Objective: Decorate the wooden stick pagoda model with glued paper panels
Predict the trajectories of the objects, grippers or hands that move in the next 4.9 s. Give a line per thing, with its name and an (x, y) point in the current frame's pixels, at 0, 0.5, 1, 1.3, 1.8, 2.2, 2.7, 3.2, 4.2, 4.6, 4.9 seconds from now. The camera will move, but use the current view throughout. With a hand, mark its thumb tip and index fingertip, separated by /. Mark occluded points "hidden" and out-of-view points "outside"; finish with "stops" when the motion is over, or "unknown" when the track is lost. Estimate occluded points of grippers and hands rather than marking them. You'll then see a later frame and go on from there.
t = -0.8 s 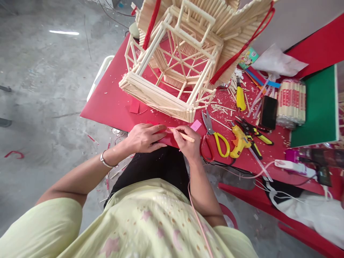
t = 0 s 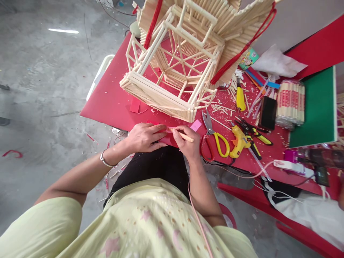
wooden pencil: (184, 135) (184, 135) (195, 140) (197, 143) (191, 126) stops
small pink paper rectangle: (169, 130) (169, 130) (169, 130) (169, 130) (169, 130) (170, 130) (171, 130) (154, 126) (150, 135) (153, 137) (162, 133)
small red paper rectangle: (154, 124) (154, 124) (154, 124) (154, 124) (154, 124) (154, 124) (154, 124) (153, 131) (151, 137) (153, 140) (163, 139)
left hand: (164, 146)/(167, 135) (164, 146)/(167, 134) (164, 146)/(168, 134) (159, 140)/(160, 136) (159, 152)/(157, 152) (159, 151)/(160, 147) (151, 144)/(149, 144) (144, 134)/(147, 129) (143, 136)/(144, 143) (146, 140)/(145, 148) (158, 141)/(157, 144)
right hand: (174, 130)/(174, 131) (175, 130)/(174, 131) (188, 132)/(187, 129) (195, 138)/(192, 130) (197, 126)/(191, 116) (173, 136)/(170, 132) (170, 131)/(174, 131) (153, 124)/(153, 125) (147, 135)/(149, 132) (159, 140)/(157, 137) (167, 137)/(165, 137)

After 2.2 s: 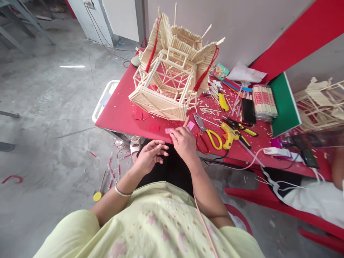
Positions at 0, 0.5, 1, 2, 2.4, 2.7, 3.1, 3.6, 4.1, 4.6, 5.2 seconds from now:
small pink paper rectangle: (169, 131) (170, 132) (155, 129) (152, 137) (156, 137) (163, 133) (165, 131) (166, 132) (167, 133) (167, 134) (169, 136)
small red paper rectangle: (155, 128) (155, 128) (154, 134) (153, 139) (155, 141) (164, 139) (166, 138) (167, 138) (168, 139) stops
left hand: (163, 145)/(163, 144) (155, 140)/(154, 142) (149, 135)/(151, 131) (149, 137)/(149, 144) (151, 138)/(151, 146) (161, 136)/(161, 141) (165, 134)/(165, 140) stops
right hand: (172, 134)/(170, 132) (169, 132)/(173, 132) (156, 126)/(155, 128) (151, 136)/(153, 134) (161, 136)/(159, 136) (168, 133)/(166, 135) (170, 132)/(169, 134) (171, 133)/(170, 137) stops

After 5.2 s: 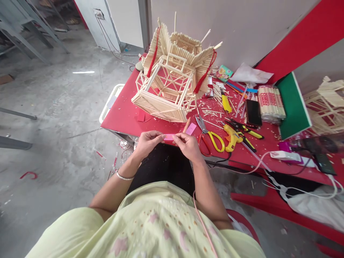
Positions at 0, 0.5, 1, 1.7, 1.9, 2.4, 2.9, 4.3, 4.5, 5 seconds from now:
yellow hot glue gun: (232, 136) (232, 136) (232, 136) (235, 134) (240, 138) (229, 135) hidden (252, 106) (249, 98) (220, 67)
small pink paper rectangle: (169, 137) (173, 136) (179, 135) (181, 133) (181, 135) (174, 137) (175, 136) (173, 68) (172, 67) (169, 72)
small red paper rectangle: (169, 141) (173, 141) hidden hidden hidden hidden hidden (176, 60) (175, 61) (170, 64)
left hand: (166, 135)/(164, 140) (169, 135)/(167, 139) (176, 135)/(172, 138) (177, 133)/(174, 138) (176, 135)/(172, 140) (171, 136)/(167, 142) (172, 134)/(166, 142) (167, 62)/(163, 71) (167, 63)/(163, 70) (164, 67)/(162, 73)
right hand: (173, 137)/(172, 139) (181, 136)/(178, 137) (206, 137)/(202, 135) (231, 143)/(231, 142) (231, 146)/(235, 143) (216, 142)/(224, 140) unknown

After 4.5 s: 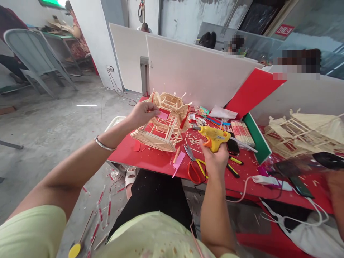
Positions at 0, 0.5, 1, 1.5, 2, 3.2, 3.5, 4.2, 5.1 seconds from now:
yellow hot glue gun: (215, 135) (193, 116) (183, 107) (202, 136) (200, 150) (179, 109) (178, 109) (178, 110) (199, 146)
small pink paper rectangle: (163, 115) (160, 118) (162, 121) (157, 151) hidden hidden hidden hidden (116, 149)
small red paper rectangle: (164, 112) (161, 114) (163, 116) hidden hidden hidden hidden hidden (127, 131)
left hand: (159, 113)/(157, 116) (157, 116)/(156, 119) (159, 118)/(157, 120) (156, 149)/(159, 146) (175, 159)/(172, 160) (149, 114)/(148, 118) (149, 113)/(149, 118) (149, 114)/(149, 118) (126, 133)/(119, 138)
right hand: (200, 141)/(208, 141) (184, 126)/(195, 122) (170, 120)/(182, 117) (186, 141)/(192, 142) (187, 156)/(193, 157) (178, 117)/(186, 114) (179, 117)/(187, 113) (181, 118)/(187, 114) (185, 151)/(191, 146)

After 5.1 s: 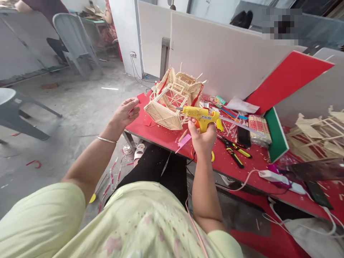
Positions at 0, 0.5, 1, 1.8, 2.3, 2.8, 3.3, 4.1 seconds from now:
yellow hot glue gun: (203, 115) (233, 138) (245, 143) (227, 126) (209, 96) (199, 90) (201, 92) (199, 91)
small pink paper rectangle: (131, 113) (136, 118) (145, 126) (133, 136) hidden hidden hidden hidden
small red paper rectangle: (141, 99) (149, 101) (161, 103) (147, 115) (148, 92) (152, 108) (167, 91) (175, 91)
right hand: (190, 122)/(197, 122) (222, 144)/(225, 141) (234, 154)/(235, 147) (218, 135)/(222, 130) (202, 103)/(210, 103) (194, 96)/(202, 95) (199, 98)/(204, 98) (198, 98)/(203, 95)

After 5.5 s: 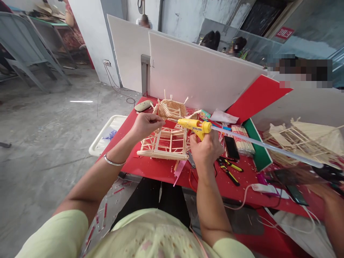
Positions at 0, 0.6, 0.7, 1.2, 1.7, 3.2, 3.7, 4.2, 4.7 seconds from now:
yellow hot glue gun: (196, 126) (200, 130) (201, 131) (201, 131) (199, 132) (189, 129) (189, 125) (192, 130) (194, 132)
small red paper rectangle: (170, 124) (169, 124) (168, 123) (168, 123) (167, 122) (159, 120) (158, 119) (161, 120) (163, 121)
left hand: (164, 124)/(163, 126) (164, 123)/(162, 125) (163, 123)/(161, 125) (162, 123)/(160, 125) (161, 122)/(159, 124) (152, 121)/(151, 122) (152, 121)/(151, 122) unknown
right hand: (198, 134)/(202, 131) (203, 138)/(206, 136) (204, 139)/(207, 136) (203, 139)/(208, 135) (201, 141)/(205, 139) (192, 137)/(195, 135) (193, 135)/(195, 134) (196, 139)/(198, 134) (197, 139)/(199, 137)

